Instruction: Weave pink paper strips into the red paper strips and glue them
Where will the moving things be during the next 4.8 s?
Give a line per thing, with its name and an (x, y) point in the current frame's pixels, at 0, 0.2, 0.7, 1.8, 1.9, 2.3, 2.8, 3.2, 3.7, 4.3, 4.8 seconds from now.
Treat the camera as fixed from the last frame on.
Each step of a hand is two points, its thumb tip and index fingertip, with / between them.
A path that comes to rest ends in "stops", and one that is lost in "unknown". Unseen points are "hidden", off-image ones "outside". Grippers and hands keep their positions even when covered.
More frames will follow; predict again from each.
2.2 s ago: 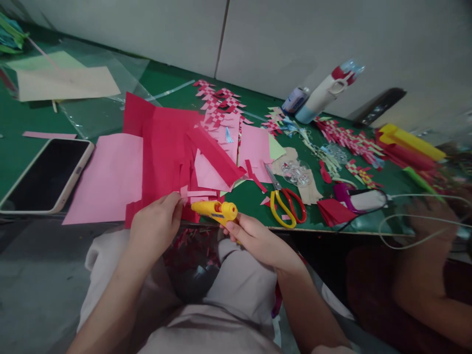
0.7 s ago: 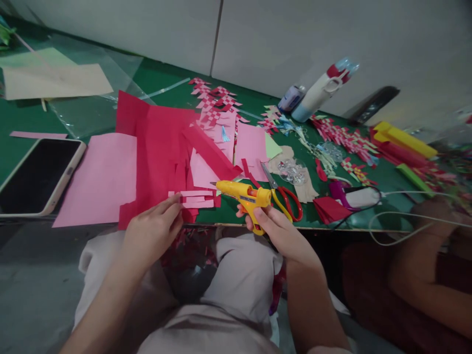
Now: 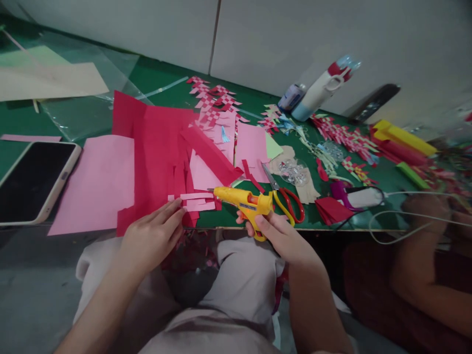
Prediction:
yellow hot glue gun: (246, 203) (246, 204) (222, 189) (211, 194) (212, 194) (212, 192) (216, 185) (213, 185) (211, 191) (210, 194) (219, 182)
right hand: (254, 213)/(246, 228) (254, 214)/(244, 227) (217, 210)/(222, 197) (214, 210)/(215, 196) (214, 210)/(215, 196) (213, 208)/(216, 195) (214, 201)/(214, 195) (204, 201)/(213, 191) (210, 203)/(215, 193) (210, 205)/(215, 195) (216, 195)/(221, 186)

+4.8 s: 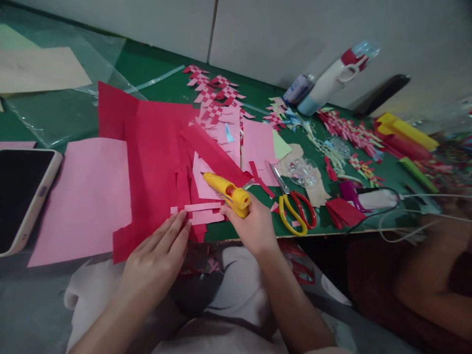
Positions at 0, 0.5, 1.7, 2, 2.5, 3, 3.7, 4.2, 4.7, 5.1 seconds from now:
yellow hot glue gun: (229, 192) (255, 185) (262, 194) (269, 202) (307, 235) stops
woven pink and red paper strips: (193, 213) (193, 214) (194, 212) (199, 217) (206, 257) (195, 271) (192, 261) (190, 262) (191, 263) (184, 261)
left hand: (181, 243)/(191, 225) (178, 243)/(187, 230) (184, 221)/(176, 199) (195, 221)/(173, 194) (195, 269)/(167, 222) (183, 284)/(151, 240) (194, 287)/(156, 224) (194, 288)/(156, 226) (195, 286)/(160, 231) (181, 277)/(149, 238)
right hand: (224, 206)/(229, 194) (262, 204)/(263, 184) (270, 214)/(272, 198) (266, 214)/(271, 198) (232, 267)/(226, 249) (204, 308)/(230, 276) (206, 282)/(222, 269) (209, 280)/(229, 273) (212, 290)/(226, 274) (232, 290)/(232, 270)

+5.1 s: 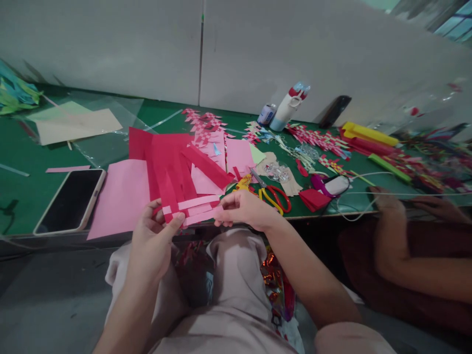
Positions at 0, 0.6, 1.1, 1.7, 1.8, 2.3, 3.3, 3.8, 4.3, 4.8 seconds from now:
left hand: (185, 212)/(167, 201) (186, 212)/(169, 201) (192, 219)/(171, 201) (193, 221)/(173, 203) (193, 222)/(173, 203) (193, 222)/(171, 204) (198, 225)/(179, 204) (180, 215)/(168, 196) (193, 228)/(196, 214) (192, 234)/(198, 218)
right hand: (212, 220)/(216, 220) (212, 215)/(217, 218) (212, 215)/(218, 218) (210, 221)/(214, 218) (210, 222)/(213, 220) (208, 222)/(216, 223) (202, 227)/(209, 228) (206, 208)/(207, 214) (211, 209)/(215, 217) (215, 208)/(219, 217)

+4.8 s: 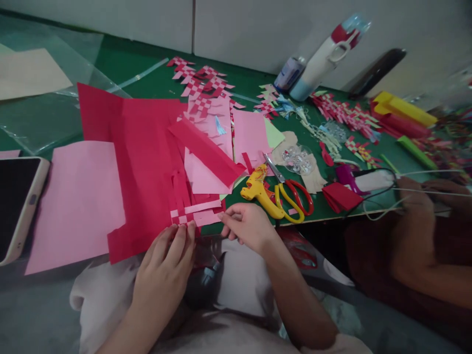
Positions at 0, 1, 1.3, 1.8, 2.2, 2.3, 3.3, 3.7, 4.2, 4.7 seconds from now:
yellow hot glue gun: (257, 187) (256, 186) (255, 187) (270, 187) (280, 189) (274, 190) (191, 194) (192, 193) (193, 193) (203, 189)
left hand: (187, 251)/(195, 229) (195, 247)/(194, 225) (190, 241)/(191, 226) (183, 235)/(188, 218) (181, 236)/(187, 217) (181, 236)/(187, 218) (182, 246)/(189, 229) (177, 232)/(179, 213) (176, 232)/(179, 214) (177, 237)/(187, 217)
right hand: (218, 214)/(223, 225) (261, 203)/(266, 190) (264, 203)/(268, 188) (275, 203)/(276, 187) (275, 207)/(274, 195) (271, 209)/(268, 196) (196, 213)/(199, 193) (199, 212)/(200, 192) (198, 212)/(200, 191) (203, 208)/(206, 188)

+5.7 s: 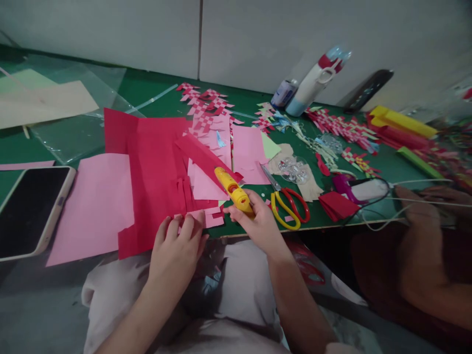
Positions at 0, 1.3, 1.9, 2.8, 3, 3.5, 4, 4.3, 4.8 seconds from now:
yellow hot glue gun: (234, 192) (236, 191) (237, 191) (231, 193) (230, 193) (231, 193) (228, 194) (218, 196) (198, 198)
left hand: (201, 234)/(203, 214) (203, 251)/(206, 221) (205, 240)/(199, 215) (200, 247)/(200, 221) (200, 250)/(206, 225) (198, 252)/(195, 223) (195, 250)/(204, 225) (196, 254)/(209, 230) (196, 254)/(208, 230)
right hand: (231, 207)/(234, 193) (233, 205)/(236, 193) (233, 205)/(236, 193) (227, 209)/(231, 195) (227, 209)/(231, 195) (227, 210)/(231, 195) (224, 212)/(228, 197) (214, 220)/(222, 197) (206, 218)/(206, 197)

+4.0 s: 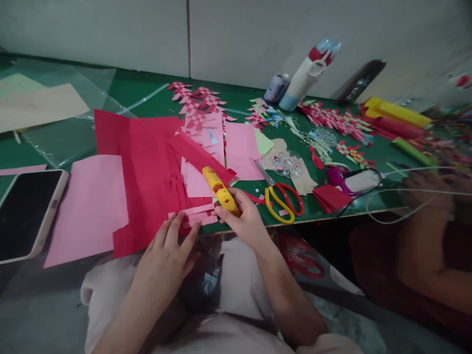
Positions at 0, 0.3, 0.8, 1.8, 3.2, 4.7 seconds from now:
yellow hot glue gun: (220, 191) (210, 193) (192, 196) (230, 194) (238, 203) (214, 215)
left hand: (191, 247)/(199, 223) (192, 251)/(204, 227) (192, 251)/(203, 227) (196, 248)/(193, 220) (195, 240)/(198, 215) (191, 237)/(184, 211)
right hand: (216, 209)/(221, 194) (207, 217)/(215, 194) (201, 216)/(199, 194) (226, 213)/(232, 196) (235, 218)/(237, 207) (221, 224)/(224, 233)

